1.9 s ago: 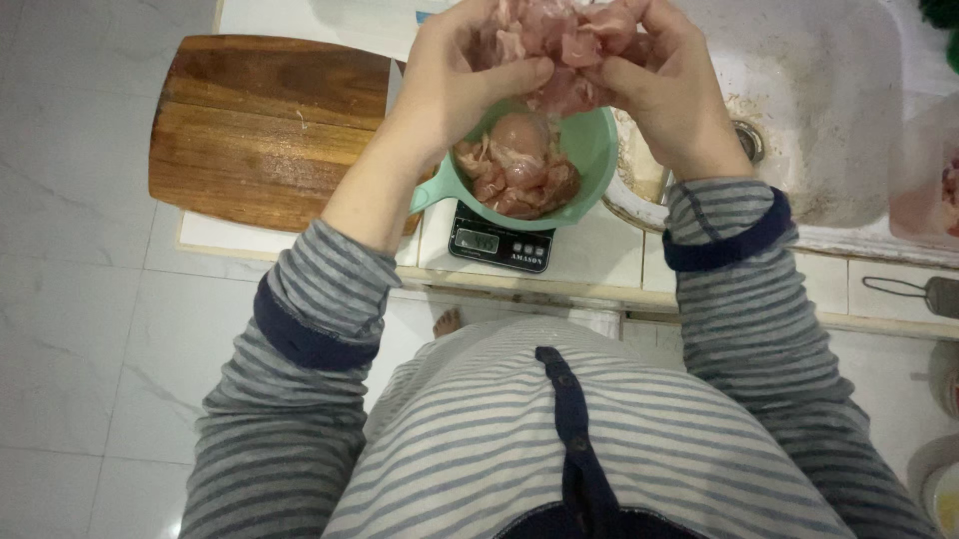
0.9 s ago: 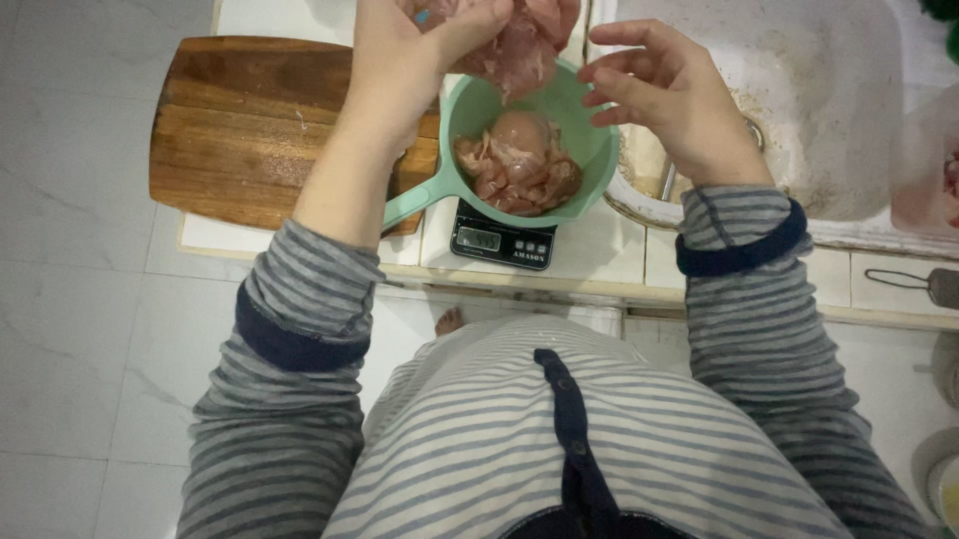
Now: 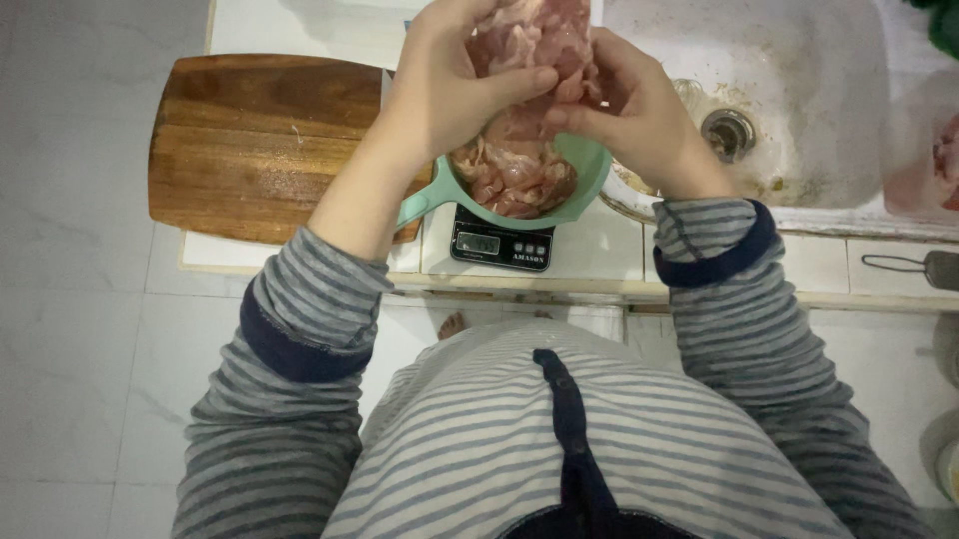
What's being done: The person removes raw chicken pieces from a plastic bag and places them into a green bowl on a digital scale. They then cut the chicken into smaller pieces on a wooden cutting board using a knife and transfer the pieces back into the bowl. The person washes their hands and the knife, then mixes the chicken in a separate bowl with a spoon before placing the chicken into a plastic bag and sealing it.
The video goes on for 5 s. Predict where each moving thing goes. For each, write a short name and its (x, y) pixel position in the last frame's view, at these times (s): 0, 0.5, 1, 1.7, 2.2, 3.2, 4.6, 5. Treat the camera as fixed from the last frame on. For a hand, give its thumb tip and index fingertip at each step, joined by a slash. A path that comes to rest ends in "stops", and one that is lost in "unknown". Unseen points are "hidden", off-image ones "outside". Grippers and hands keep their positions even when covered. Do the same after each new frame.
large pink raw chicken piece: (532, 60) (528, 69) (522, 23) (519, 101) (489, 104) (435, 76) (529, 162) (535, 32)
reddish raw chicken strip: (947, 162) (947, 162) (947, 162) (941, 158) outside (536, 136) (956, 187) outside
left hand: (552, 77)/(548, 7) (543, 87)/(538, 13) (547, 23)/outside (558, 87)/(549, 64) (515, 91)/(503, 70) (421, 70)/(381, 40) (524, 177)/(561, 107) (539, 58)/outside
right hand: (557, 117)/(549, 52) (553, 103)/(553, 71) (764, 142)/(778, 100) (914, 164)/(948, 156) outside (547, 127)/(543, 90) outside outside

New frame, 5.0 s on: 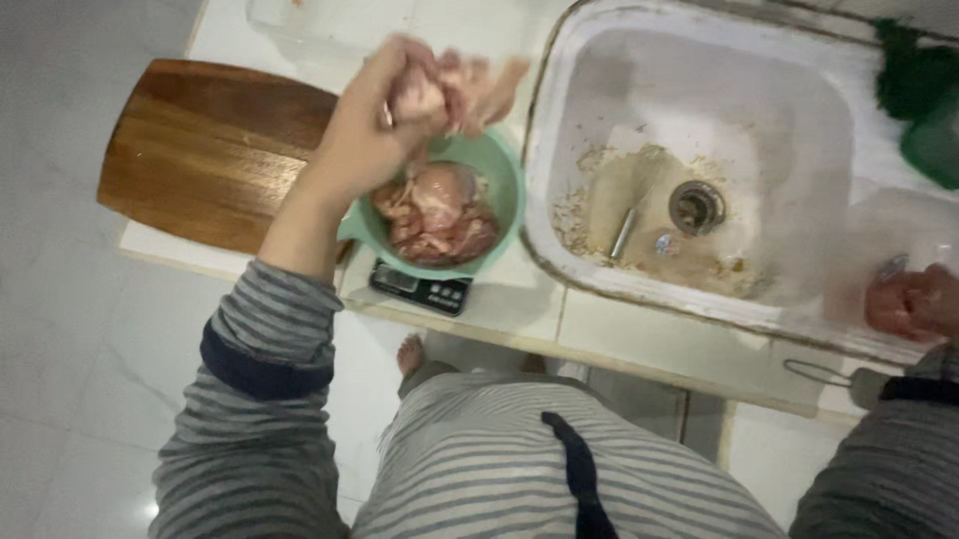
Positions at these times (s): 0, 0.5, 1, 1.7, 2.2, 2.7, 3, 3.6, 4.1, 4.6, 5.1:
black-handled kitchen knife: (333, 176) (333, 176) (333, 176) (271, 166) (198, 177) (232, 221) (355, 399) (525, 427) (552, 383) (562, 399) (574, 417)
large pink raw chicken piece: (447, 94) (223, 102) (237, 146) (201, 157) (174, 134) (158, 113) (158, 113) (158, 113) (165, 119) (199, 132) (192, 148)
reddish raw chicken strip: (907, 302) hidden hidden hidden hidden hidden hidden hidden hidden hidden (727, 326)
small chicken piece with pale skin: hidden hidden hidden hidden (219, 150) (237, 143) (311, 116) (414, 209) (414, 209) (414, 209) (425, 221)
left hand: (443, 119)/(437, 69) (235, 94)/(210, 45) (216, 205)/(197, 140) (190, 157)/(206, 130) (178, 126)/(192, 95) (234, 139)/(233, 134) (290, 93)/(296, 91) (259, 110)/(255, 80) (176, 162)/(136, 103) (195, 164)/(192, 117) (405, 211)/(443, 208)
right hand: (914, 250)/(927, 248) (604, 250)/(646, 223) (150, 265)/(157, 214) (257, 207)/(280, 174) (198, 216)/(219, 190) (212, 268)/(243, 240) (321, 438)/(365, 402) (496, 468)/(527, 436) (529, 429)/(552, 395) (536, 442)/(563, 409) (544, 460)/(566, 423)

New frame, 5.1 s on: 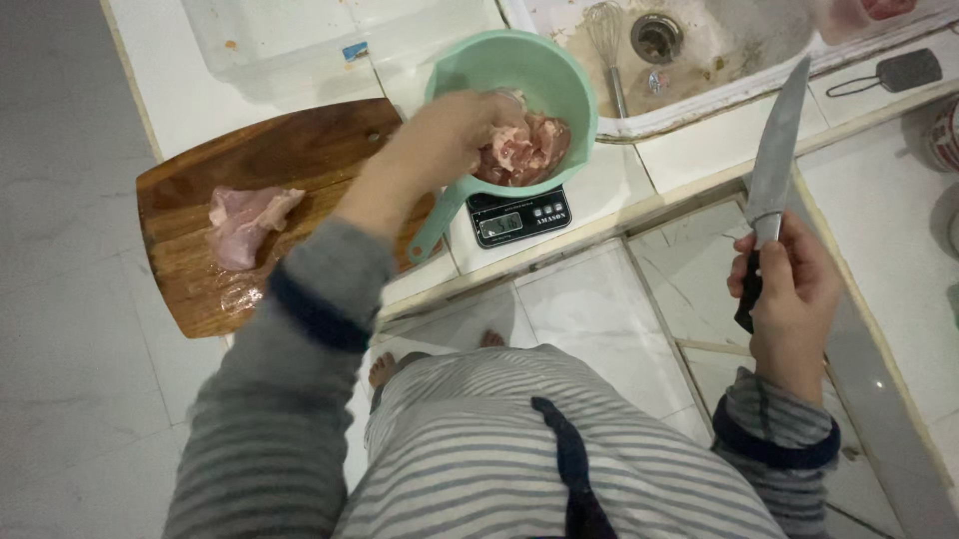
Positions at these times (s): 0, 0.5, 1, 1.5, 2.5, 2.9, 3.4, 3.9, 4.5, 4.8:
black-handled kitchen knife: (772, 192) (791, 214) (774, 201) (779, 208) (761, 200) (767, 205) (765, 204) (729, 196) (738, 202) (767, 222)
large pink raw chicken piece: (246, 222) (246, 222) (246, 222) (246, 222) (246, 222) (246, 222) (260, 211) (266, 209) (218, 182) (241, 110)
small chicken piece with pale skin: (511, 142) (505, 127) (526, 109) (546, 138) (536, 88) (495, 121) stops
left hand: (479, 152)/(517, 123) (487, 96)/(500, 90) (542, 111)/(529, 90) (543, 150)/(545, 106) (537, 71)/(534, 62) (475, 52)/(464, 37) (304, 238)/(250, 186) (261, 243)/(228, 200) (231, 199)/(198, 190) (240, 130)/(226, 120)
right hand: (769, 242)/(760, 208) (789, 262)/(781, 231) (777, 247)/(768, 214) (781, 250)/(776, 216) (765, 242)/(760, 209) (769, 248)/(763, 215) (770, 247)/(761, 219) (737, 238)/(724, 208) (746, 246)/(742, 214) (773, 262)/(773, 232)

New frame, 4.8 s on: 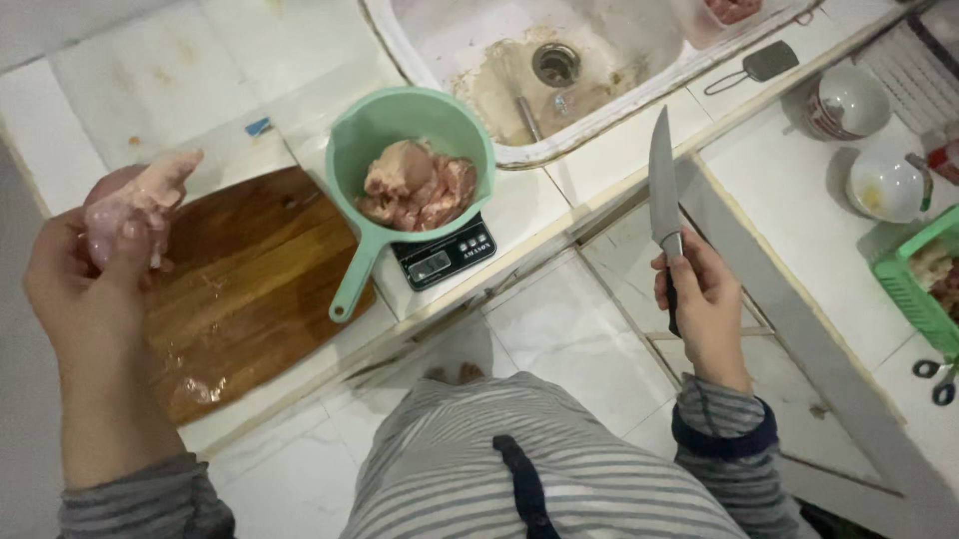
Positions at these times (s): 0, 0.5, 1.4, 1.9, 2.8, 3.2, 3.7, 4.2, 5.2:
black-handled kitchen knife: (665, 219) (735, 162) (874, 47) outside (586, 50) (642, 65) (646, 51) (601, 66) (302, 316)
large pink raw chicken piece: (135, 207) (316, 97) outside outside outside outside outside hidden hidden
small chicken piece with pale skin: (399, 169) (399, 169) (399, 169) (399, 169) (399, 169) (418, 170) (378, 145) (220, 193) (265, 306)
left hand: (134, 227)/(118, 219) (316, 90)/(315, 83) outside outside (298, 227)/(283, 207) (411, 191)/(428, 137) (365, 110)/(376, 97) (254, 206)/(216, 180) (271, 315)/(254, 307)
right hand: (678, 254)/(674, 227) (741, 199)/(731, 173) (885, 69)/(872, 56) outside (613, 84)/(591, 69) (664, 97)/(645, 75) (669, 84)/(650, 61) (627, 95)/(605, 79) (370, 345)/(319, 306)

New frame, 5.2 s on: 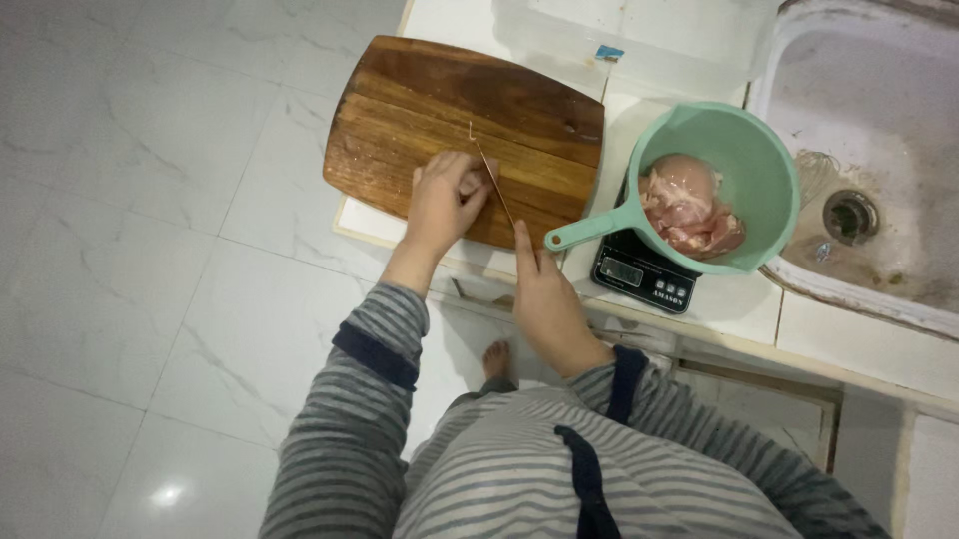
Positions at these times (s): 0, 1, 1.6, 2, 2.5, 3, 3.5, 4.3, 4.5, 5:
black-handled kitchen knife: (506, 214) (515, 220) (535, 221) (855, 214) outside outside outside outside outside (544, 216)
small chicken piece with pale skin: (474, 180) (454, 174) (457, 164) (473, 122) (695, 189) (695, 189) (695, 189) (727, 185) (682, 105) (440, 164)
left hand: (481, 191)/(477, 174) (465, 175)/(458, 163) (481, 197)/(479, 146) (512, 130)/(511, 103) (615, 139)/(607, 100) (498, 187)/(496, 161) (497, 189)/(508, 160) (714, 193)/(750, 184) (686, 94)/(706, 82) (452, 200)/(436, 140)
right hand: (525, 283)/(526, 220) (541, 288)/(535, 225) (561, 296)/(567, 228) (822, 286)/(884, 235) outside outside outside outside outside (575, 303)/(581, 232)

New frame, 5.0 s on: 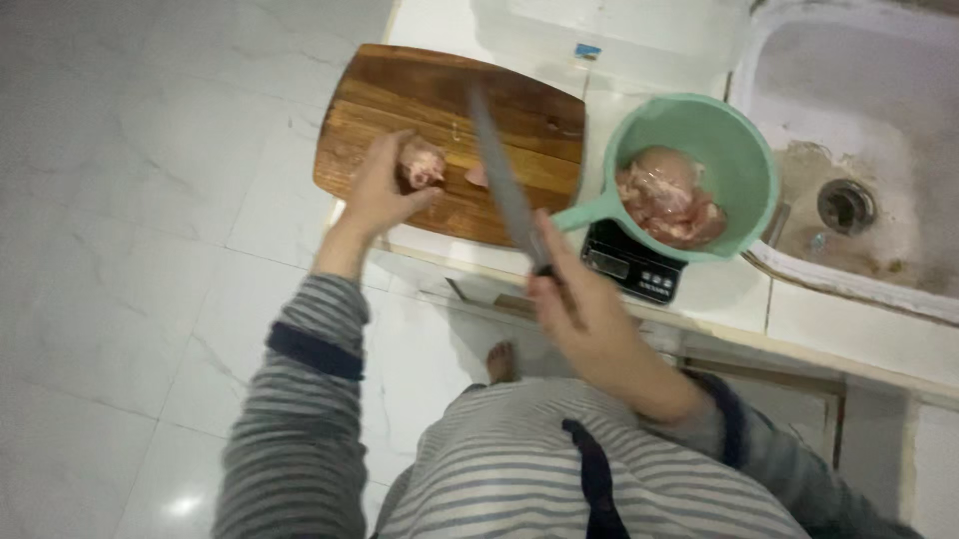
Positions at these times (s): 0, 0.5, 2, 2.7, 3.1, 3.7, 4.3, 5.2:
black-handled kitchen knife: (514, 205) (446, 195) (486, 220) (498, 208) (502, 206) (511, 213) (533, 182) (535, 195)
green plastic bowl with handle: (692, 177) (692, 177) (692, 177) (692, 177) (692, 177) (692, 177) (692, 177) (685, 152)
small chicken piece with pale skin: (423, 163) (421, 171) (517, 123) (670, 183) (670, 183) (670, 183) hidden hidden
tiny pink chicken trimming: (477, 177) (477, 177) (477, 177) (477, 177) (477, 177) (474, 184) (439, 186) (425, 179)
tiny pink chicken trimming: hidden hidden hidden (480, 183) (460, 185) (465, 187) (432, 184) (417, 178)
left hand: (434, 197)/(416, 139) (425, 186)/(415, 162) (529, 131)/(514, 113) (463, 110)/(458, 83) (461, 203)/(456, 167) (484, 202)/(488, 176) (439, 173)/(434, 163) (414, 169)/(418, 154)
right hand: (547, 290)/(551, 220) (476, 262)/(466, 201) (500, 278)/(505, 229) (507, 288)/(516, 225) (504, 300)/(518, 228) (525, 311)/(523, 239) (527, 253)/(536, 202) (618, 228)/(608, 226)

